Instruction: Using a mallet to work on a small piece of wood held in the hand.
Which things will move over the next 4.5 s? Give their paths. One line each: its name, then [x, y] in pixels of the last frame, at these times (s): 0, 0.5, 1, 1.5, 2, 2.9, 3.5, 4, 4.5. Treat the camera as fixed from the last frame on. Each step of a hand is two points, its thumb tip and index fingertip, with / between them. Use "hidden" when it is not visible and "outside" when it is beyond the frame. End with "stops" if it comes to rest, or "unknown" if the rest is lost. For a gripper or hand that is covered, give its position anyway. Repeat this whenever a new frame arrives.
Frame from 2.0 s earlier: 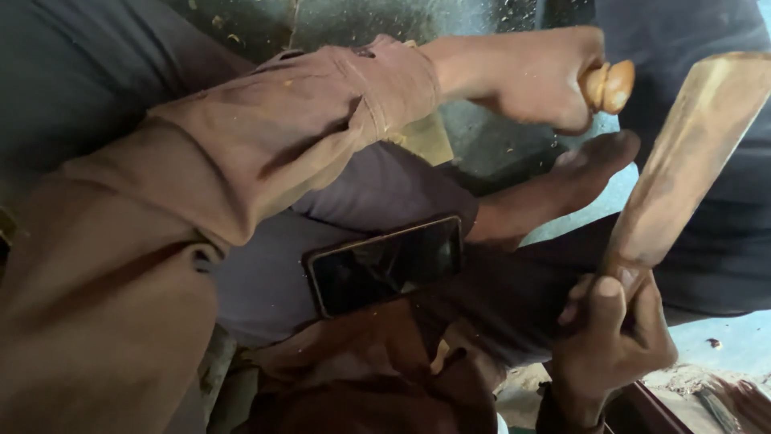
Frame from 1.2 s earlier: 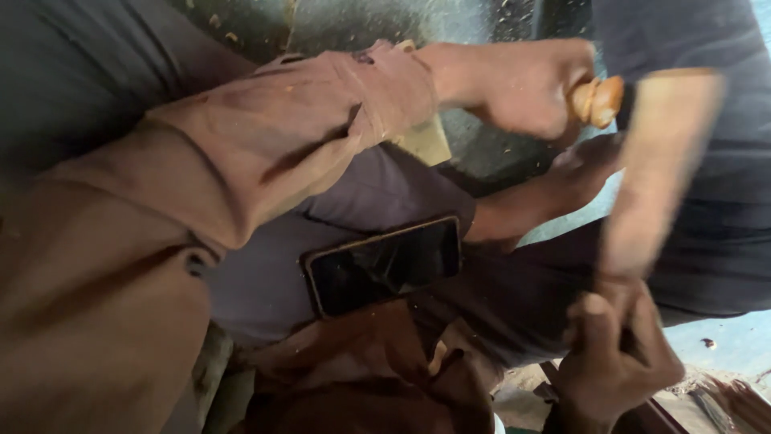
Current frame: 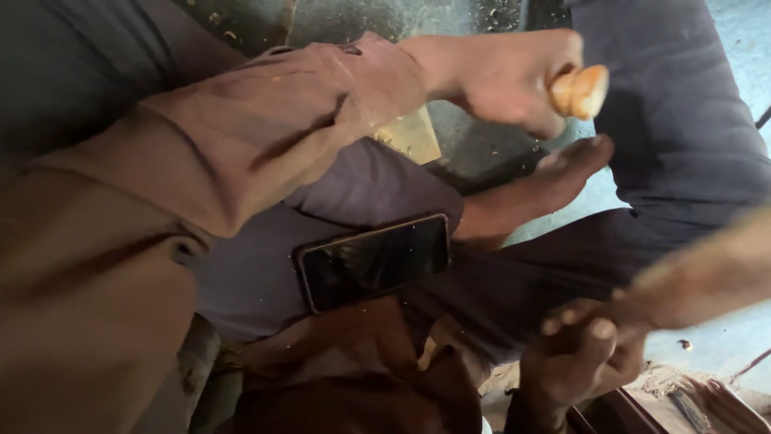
flat wooden mallet: [705, 280] [687, 268] [607, 190] [685, 264] [700, 287] [575, 185] [655, 190] [734, 225] [642, 193]
chisel with turned wooden handle: [561, 94] [556, 99] [543, 104] [552, 104] [549, 109] [545, 113] [556, 100] [556, 90] [574, 46]
left hand: [545, 133]/[535, 123] [538, 133]/[524, 124] [526, 138]/[521, 137] [534, 147]/[524, 133] [526, 149]/[520, 139] [526, 147]/[520, 137] [536, 141]/[529, 130] [534, 129]/[515, 115] [571, 97]/[544, 83]
right hand: [597, 313]/[591, 302] [566, 298]/[579, 290] [546, 266]/[554, 261] [604, 285]/[616, 250] [641, 311]/[629, 284] [559, 263]/[547, 268] [584, 266]/[565, 281] [623, 275]/[601, 286] [595, 263]/[569, 265]

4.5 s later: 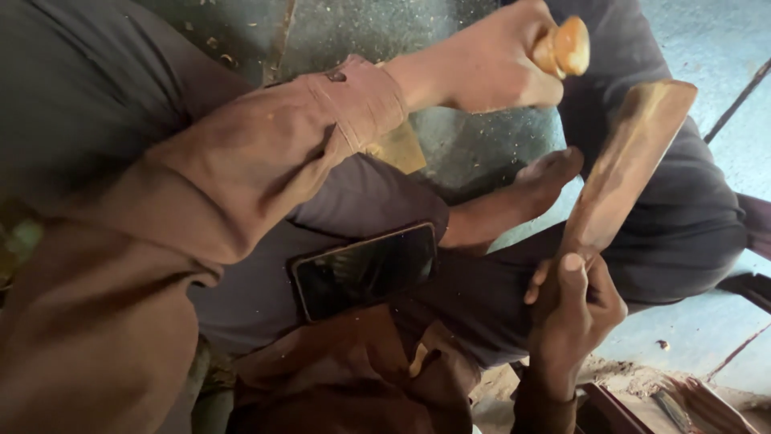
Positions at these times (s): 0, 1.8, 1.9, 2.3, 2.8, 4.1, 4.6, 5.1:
flat wooden mallet: [617, 187] [640, 112] [656, 99] [607, 82] [618, 79] [691, 110] [696, 132] [612, 93]
chisel with turned wooden handle: [546, 55] hidden hidden hidden [542, 7] [545, 20] [547, 29] [528, 20]
right hand: [578, 254]/[555, 258] [615, 189]/[588, 199] [634, 172]/[605, 186] [634, 160]/[620, 178] [642, 156]/[628, 183] [666, 205]/[637, 216] [674, 218]/[640, 237] [624, 184]/[606, 207]

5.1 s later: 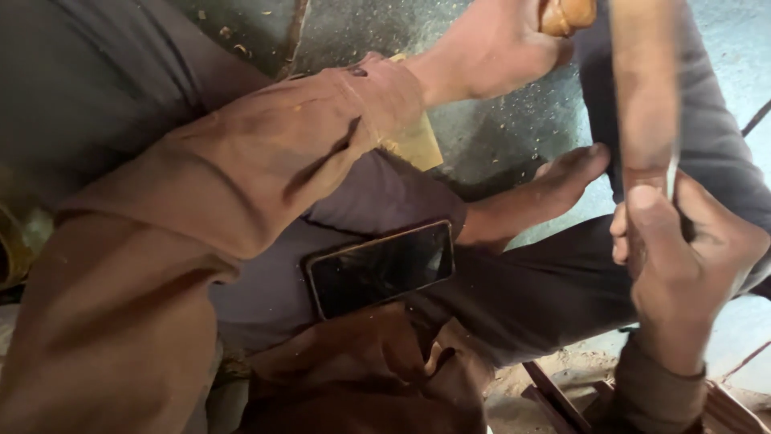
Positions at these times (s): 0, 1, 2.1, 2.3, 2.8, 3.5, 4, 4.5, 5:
flat wooden mallet: [646, 90] [724, 123] [770, 161] [747, 150] outside [749, 101] [633, 126] outside [758, 137]
chisel with turned wooden handle: [554, 17] [558, 48] [557, 32] [557, 32] [559, 17] [561, 31] [548, 42] [551, 41] [553, 34]
left hand: [563, 56]/[569, 28] [560, 81]/[552, 65] [568, 71]/[554, 67] [563, 71]/[543, 67] [569, 51]/[564, 35] [566, 69]/[549, 52] [558, 78]/[544, 63] [552, 82]/[533, 72] [556, 75]/[540, 61]
right hand: [658, 186]/[636, 209] [667, 225]/[638, 226] [681, 239]/[666, 238] [667, 233]/[654, 230] [698, 209]/[692, 205] [683, 194]/[660, 205] [648, 226]/[654, 211] [679, 231]/[651, 240] [659, 238]/[639, 241]

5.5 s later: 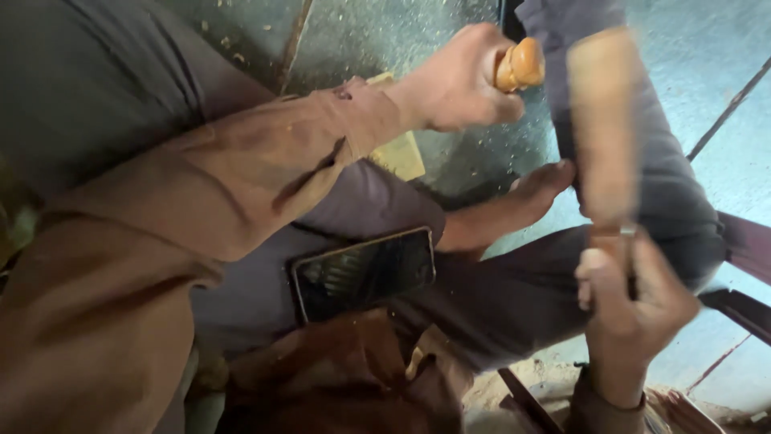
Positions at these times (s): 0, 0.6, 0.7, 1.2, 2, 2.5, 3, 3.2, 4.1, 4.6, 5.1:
flat wooden mallet: [606, 151] [630, 165] [634, 168] [635, 167] [618, 174] [616, 163] [634, 165] [634, 173] [725, 270] [648, 236] [616, 221]
chisel with turned wooden handle: [506, 72] [511, 49] [506, 44] [489, 50] outside outside [404, 74] [408, 72] [479, 69] [487, 83] [491, 102]
left hand: [512, 106]/[500, 89] [518, 88]/[500, 82] [516, 85]/[500, 77] [504, 68]/[496, 64] outside outside [393, 123]/[414, 75] [412, 110]/[429, 66] [507, 91]/[489, 96] [502, 112]/[480, 109] [492, 132]/[476, 128]
right hand: [597, 243]/[595, 230] [594, 249]/[584, 245] [596, 252]/[585, 245] [596, 249]/[588, 240] [592, 242]/[588, 232] [591, 230]/[590, 220] [602, 237]/[613, 213] [603, 245]/[614, 222] [529, 276]/[574, 248] [506, 282]/[523, 252] [496, 280]/[508, 246]

